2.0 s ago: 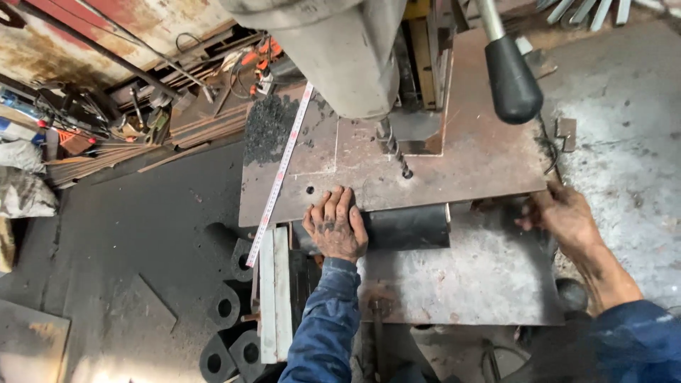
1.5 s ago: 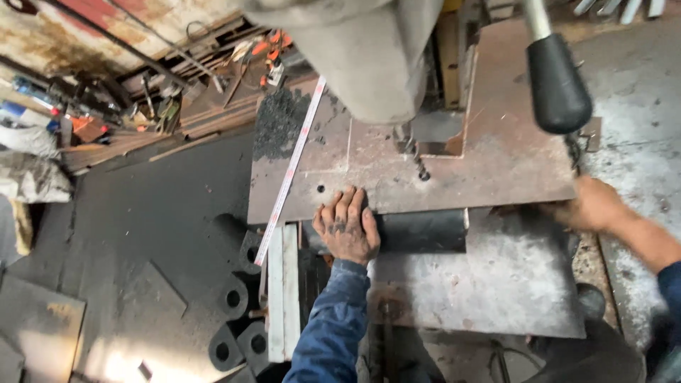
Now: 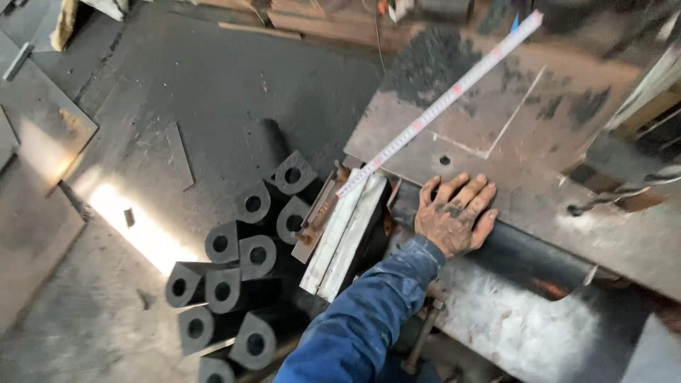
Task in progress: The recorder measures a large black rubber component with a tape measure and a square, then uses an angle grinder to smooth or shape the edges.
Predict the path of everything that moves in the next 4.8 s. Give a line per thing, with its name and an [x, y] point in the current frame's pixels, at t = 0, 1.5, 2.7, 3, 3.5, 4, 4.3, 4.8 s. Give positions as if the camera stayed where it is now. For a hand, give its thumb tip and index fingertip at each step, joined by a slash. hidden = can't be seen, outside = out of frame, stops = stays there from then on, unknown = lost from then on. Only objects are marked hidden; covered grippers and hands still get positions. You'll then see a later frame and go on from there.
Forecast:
pair of pale metal bars: [344, 234] outside [484, 292] [488, 295] [492, 302] [485, 299] stops
long steel clamping bolt: [422, 336] [422, 336] [422, 336] [422, 336] [452, 346] [444, 347] [439, 338] [446, 343]
left hand: [493, 212]/[493, 187] outside [416, 267]/[401, 242] [410, 311]/[403, 296] [447, 365]/[452, 378] outside/[424, 368] [442, 379]/[417, 368] [443, 369]/[439, 380]

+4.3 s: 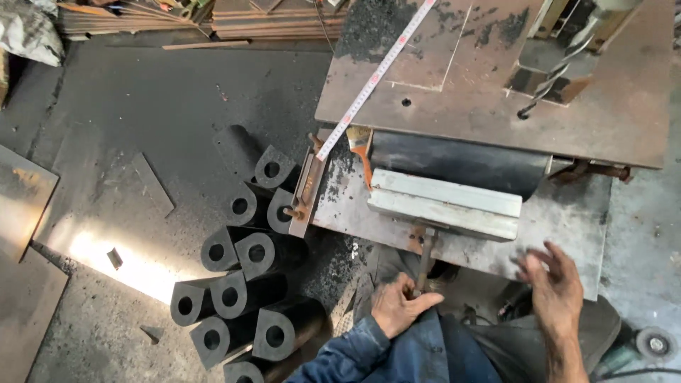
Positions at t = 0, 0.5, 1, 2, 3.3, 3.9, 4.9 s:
left hand: [432, 298]/[411, 297] [430, 288]/[431, 301] [432, 291]/[432, 298] [435, 292]/[419, 289] [438, 279]/[438, 297] [432, 281]/[423, 294] [440, 297]/[429, 311]
right hand: [529, 263]/[544, 245] [548, 283]/[555, 272] [544, 274]/[545, 263] [558, 278]/[562, 271] [534, 294]/[535, 287] [543, 301]/[541, 294] [532, 318]/[528, 307]

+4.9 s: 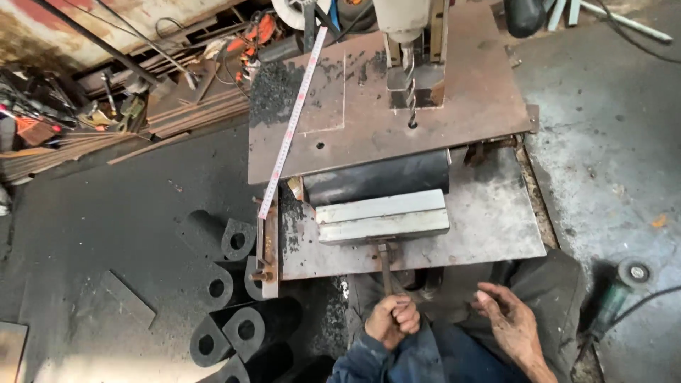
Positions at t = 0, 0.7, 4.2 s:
long steel clamping bolt: [386, 274] [382, 289] [383, 261]
left hand: [401, 296]/[395, 312] [395, 300]/[401, 311] [400, 276]/[402, 276]
right hand: [483, 296]/[479, 287] [501, 279]/[497, 269] [576, 172]/[578, 166]

